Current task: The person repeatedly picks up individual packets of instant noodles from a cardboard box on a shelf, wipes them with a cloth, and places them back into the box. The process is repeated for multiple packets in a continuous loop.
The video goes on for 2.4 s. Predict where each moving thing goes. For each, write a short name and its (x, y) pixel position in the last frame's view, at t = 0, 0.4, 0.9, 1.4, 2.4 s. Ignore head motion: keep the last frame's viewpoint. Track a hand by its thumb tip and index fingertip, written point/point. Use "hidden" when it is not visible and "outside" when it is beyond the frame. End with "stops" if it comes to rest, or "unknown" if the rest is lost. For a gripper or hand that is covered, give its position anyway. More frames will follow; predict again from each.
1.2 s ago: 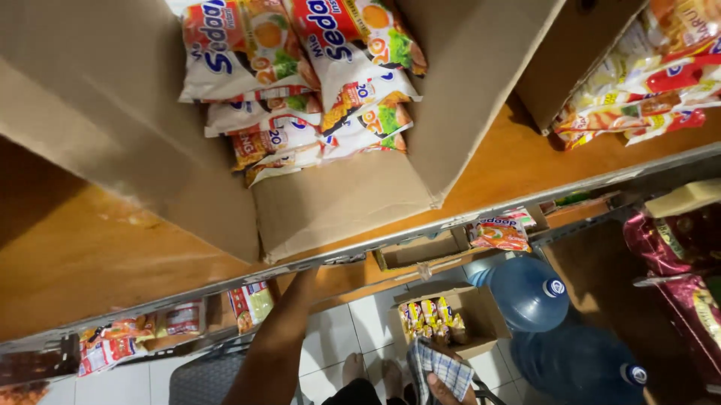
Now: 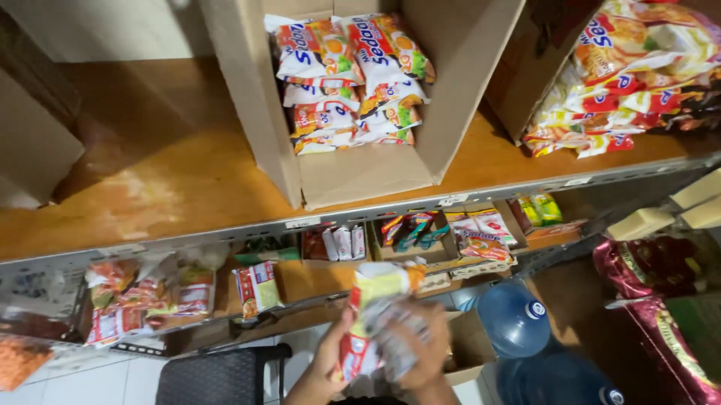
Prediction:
instant noodle packet: (374, 315) (357, 312) (311, 300) (335, 314) (346, 315)
checkered cloth: (394, 334) (360, 356) (368, 312) (398, 301) (390, 334)
left hand: (343, 309)/(369, 295) (318, 307)/(355, 287) (268, 302)/(306, 281) (278, 308)/(314, 281) (309, 313)/(355, 292)
right hand: (384, 337)/(389, 319) (361, 357)/(356, 346) (349, 329)/(357, 306) (379, 313)/(389, 295) (376, 344)/(379, 325)

